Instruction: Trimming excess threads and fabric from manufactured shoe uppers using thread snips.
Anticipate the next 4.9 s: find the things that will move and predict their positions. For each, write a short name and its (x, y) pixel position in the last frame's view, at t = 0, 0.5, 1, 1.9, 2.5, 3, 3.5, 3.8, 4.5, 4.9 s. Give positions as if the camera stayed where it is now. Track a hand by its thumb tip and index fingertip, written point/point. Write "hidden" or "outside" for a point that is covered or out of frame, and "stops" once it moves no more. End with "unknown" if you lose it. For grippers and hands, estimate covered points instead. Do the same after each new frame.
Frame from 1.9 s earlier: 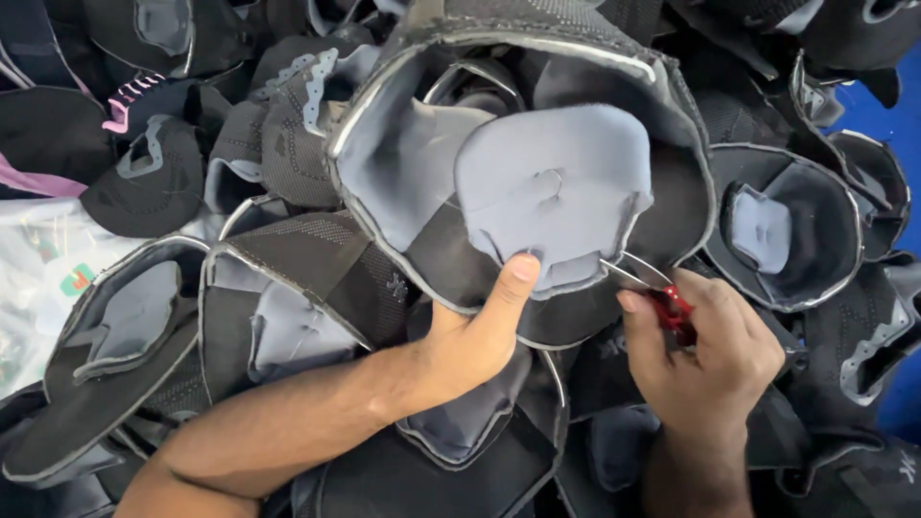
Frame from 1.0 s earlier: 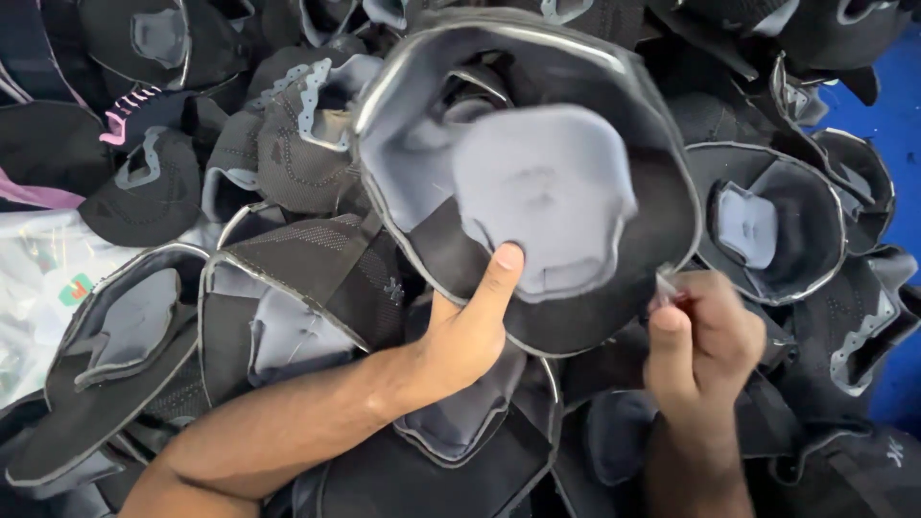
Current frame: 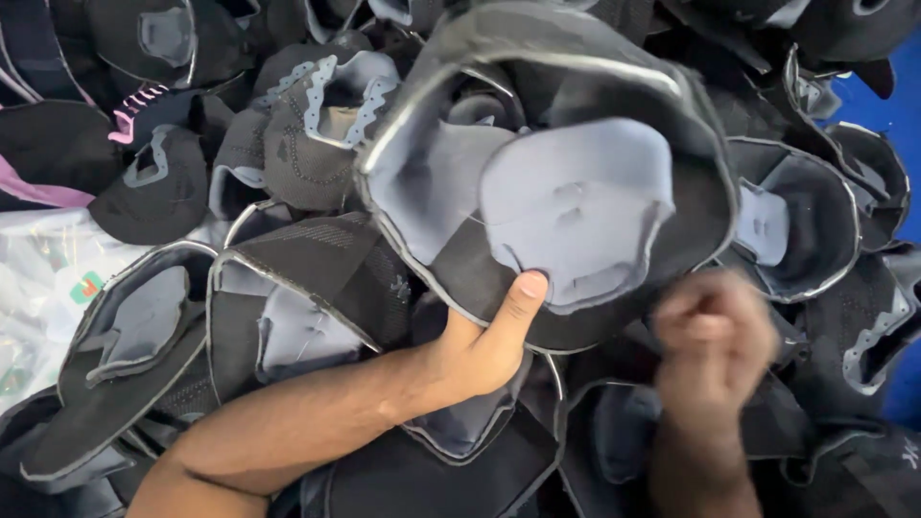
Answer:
red-handled thread snips: (694, 317) (699, 310) (673, 304) (627, 294) (675, 308) (652, 303) (659, 324) (680, 311) (631, 286) (626, 291)
black shoe upper with grey lining: (550, 180) (601, 190) (678, 249) (583, 224) (593, 218) (601, 220) (614, 236) (605, 229) (597, 218) (596, 218)
left hand: (536, 278)/(553, 227) (591, 309)/(610, 255) (574, 424)/(589, 251) (524, 236)/(529, 193) (542, 263)/(555, 228) (548, 298)/(516, 228) (553, 319)/(539, 245) (542, 291)/(529, 234) (550, 272)/(555, 234) (544, 259)/(558, 230)
right hand: (675, 319)/(665, 311) (672, 287)/(688, 265) (804, 296)/(794, 306) (592, 302)/(638, 291) (637, 314)/(660, 309) (611, 295)/(664, 288) (612, 314)/(659, 306) (637, 311)/(671, 318) (598, 293)/(639, 292) (616, 293)/(649, 301)

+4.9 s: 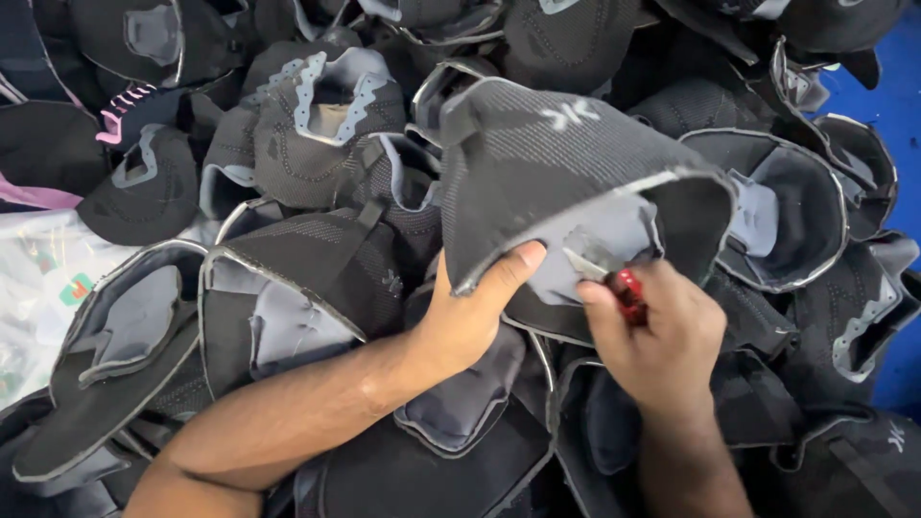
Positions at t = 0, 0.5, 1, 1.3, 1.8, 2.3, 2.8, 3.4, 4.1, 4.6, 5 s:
red-handled thread snips: (616, 282) (663, 277) (700, 257) (816, 264) (712, 272) (689, 257) (764, 314) (767, 294) (680, 340) (775, 338) (848, 337)
black shoe upper with grey lining: (583, 209) (598, 214) (547, 225) (641, 180) (573, 189) (557, 214) (618, 203) (606, 206) (635, 168) (698, 291) (662, 184)
left hand: (532, 252)/(545, 222) (547, 285)/(542, 235) (415, 231)/(490, 162) (555, 335)/(577, 276) (495, 298)/(571, 272) (563, 320)/(581, 255) (568, 308)/(589, 239) (565, 291)/(586, 248) (559, 301)/(572, 252) (575, 325)/(592, 323) (492, 264)/(502, 261)
right hand: (606, 284)/(638, 291) (651, 287)/(654, 302) (662, 246)/(676, 251) (777, 242)/(757, 270) (663, 271)/(669, 262) (654, 258)/(646, 234) (704, 278)/(727, 265) (707, 252)/(746, 262) (638, 300)/(629, 309) (815, 234)/(799, 224) (842, 273)/(813, 275)

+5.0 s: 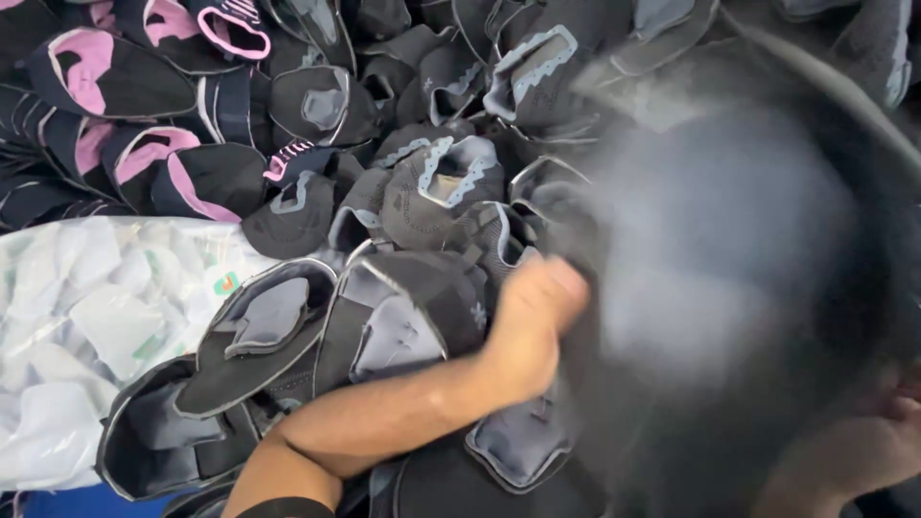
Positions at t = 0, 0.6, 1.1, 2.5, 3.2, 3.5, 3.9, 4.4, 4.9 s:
red-handled thread snips: outside outside (801, 339) outside (836, 461) (705, 365) (657, 339) outside (812, 474)
black shoe upper with grey lining: (867, 295) (867, 295) (867, 295) (814, 368) (718, 308) (699, 327) (695, 315) (705, 314) (725, 329)
black knit shoe upper with zigzag pattern: hidden hidden hidden (815, 199) (689, 167) stops
left hand: (568, 314)/(576, 314) (600, 300)/(606, 286) (607, 303)/(613, 294) (650, 418)/(680, 302) (598, 304)/(600, 213) (609, 326)/(619, 249) (602, 327)/(628, 263) (596, 311)/(620, 254) (604, 311)/(628, 303)
right hand: outside/(892, 386) outside (742, 339)/(783, 309) (751, 477)/(705, 431) (806, 446)/(742, 394) (720, 387)/(713, 359) (634, 343)/(659, 333) outside/(899, 440) (788, 470)/(820, 480)

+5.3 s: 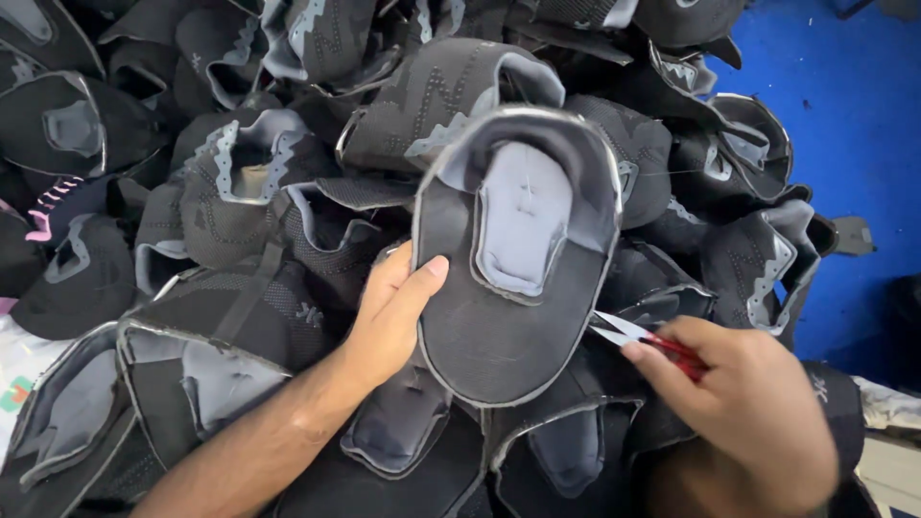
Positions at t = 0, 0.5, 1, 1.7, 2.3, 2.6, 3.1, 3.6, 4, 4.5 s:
red-handled thread snips: (651, 344) (620, 330) (599, 323) (601, 347) (627, 364) (596, 339) (669, 323) (616, 322) (655, 297) (571, 228)
black shoe upper with grey lining: (518, 255) (514, 229) (513, 228) (521, 242) (489, 232) (489, 231) (507, 204) (503, 231) (419, 167) (394, 209)
left hand: (438, 265)/(469, 248) (424, 272)/(451, 238) (422, 275)/(454, 241) (434, 277)/(465, 254) (407, 260)/(438, 226) (401, 256)/(437, 221) (414, 267)/(446, 226) (434, 288)/(473, 244) (426, 275)/(424, 215) (390, 264)/(437, 221)
right hand: (629, 348)/(665, 350) (598, 343)/(638, 336) (574, 334)/(613, 318) (578, 347)/(605, 332) (602, 375)/(641, 360) (573, 342)/(603, 334) (606, 312)/(635, 318) (561, 314)/(602, 330) (616, 272)/(605, 245) (553, 241)/(565, 229)

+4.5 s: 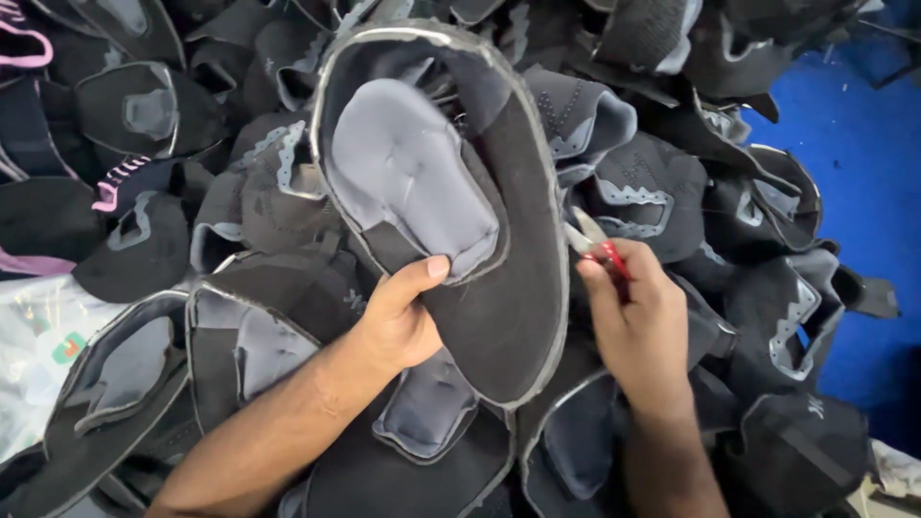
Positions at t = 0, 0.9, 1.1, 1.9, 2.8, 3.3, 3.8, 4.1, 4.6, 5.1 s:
red-handled thread snips: (604, 252) (604, 314) (564, 273) (557, 283) (552, 287) (569, 284) (564, 283) (545, 294) (547, 298) (582, 307)
black shoe upper with grey lining: (446, 216) (428, 178) (458, 188) (458, 190) (456, 204) (458, 197) (483, 202) (456, 202) (480, 200) (468, 208)
left hand: (438, 265)/(482, 232) (459, 254)/(442, 209) (458, 267)/(446, 216) (462, 292)/(448, 244) (449, 281)/(449, 234) (453, 279)/(456, 237) (467, 285)/(473, 247) (461, 276)/(466, 246) (491, 305)/(490, 269) (487, 300)/(482, 253)
right hand: (587, 262)/(598, 252) (639, 307)/(627, 301) (555, 283)/(562, 283) (543, 291)/(560, 290) (533, 303)/(557, 293) (553, 292)/(568, 295) (553, 291)/(567, 299) (529, 304)/(553, 298) (527, 311)/(552, 310) (581, 296)/(588, 292)

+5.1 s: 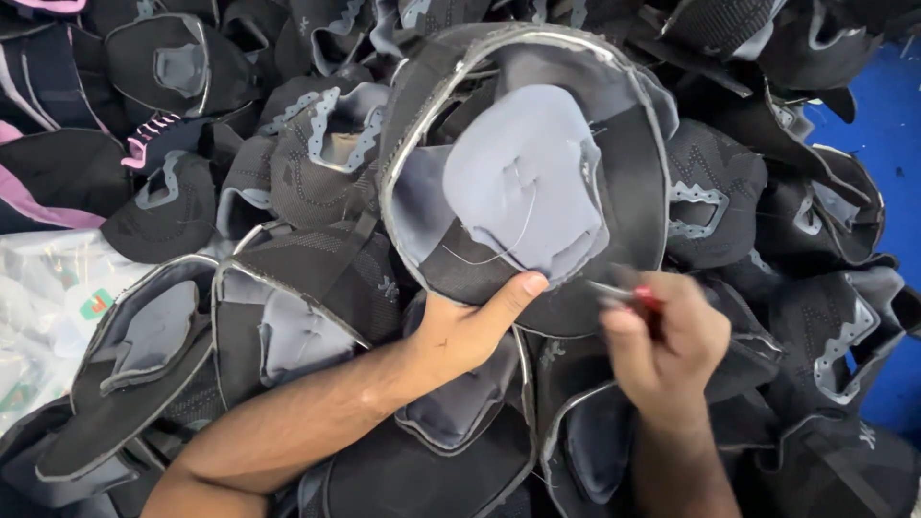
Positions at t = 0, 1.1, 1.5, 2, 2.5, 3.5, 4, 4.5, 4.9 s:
red-handled thread snips: (638, 299) (743, 285) (701, 301) (640, 319) (818, 327) (642, 251) (650, 251) (649, 267) (653, 283)
black shoe upper with grey lining: (527, 180) (563, 204) (559, 208) (601, 199) (838, 164) (645, 146) (600, 170) (628, 180) (670, 199)
left hand: (536, 281)/(536, 231) (549, 303)/(553, 243) (459, 271)/(502, 225) (479, 223)/(548, 181) (868, 89)/(857, 88) (558, 210)/(572, 206) (534, 172)/(559, 167) (557, 219)/(571, 222) (582, 242)/(589, 232)
right hand: (639, 287)/(645, 284) (691, 273)/(723, 263) (645, 281)/(649, 295) (590, 297)/(608, 309) (751, 276)/(766, 244) (612, 253)/(641, 253) (643, 257)/(651, 276) (619, 265)/(649, 273) (619, 265)/(645, 263)

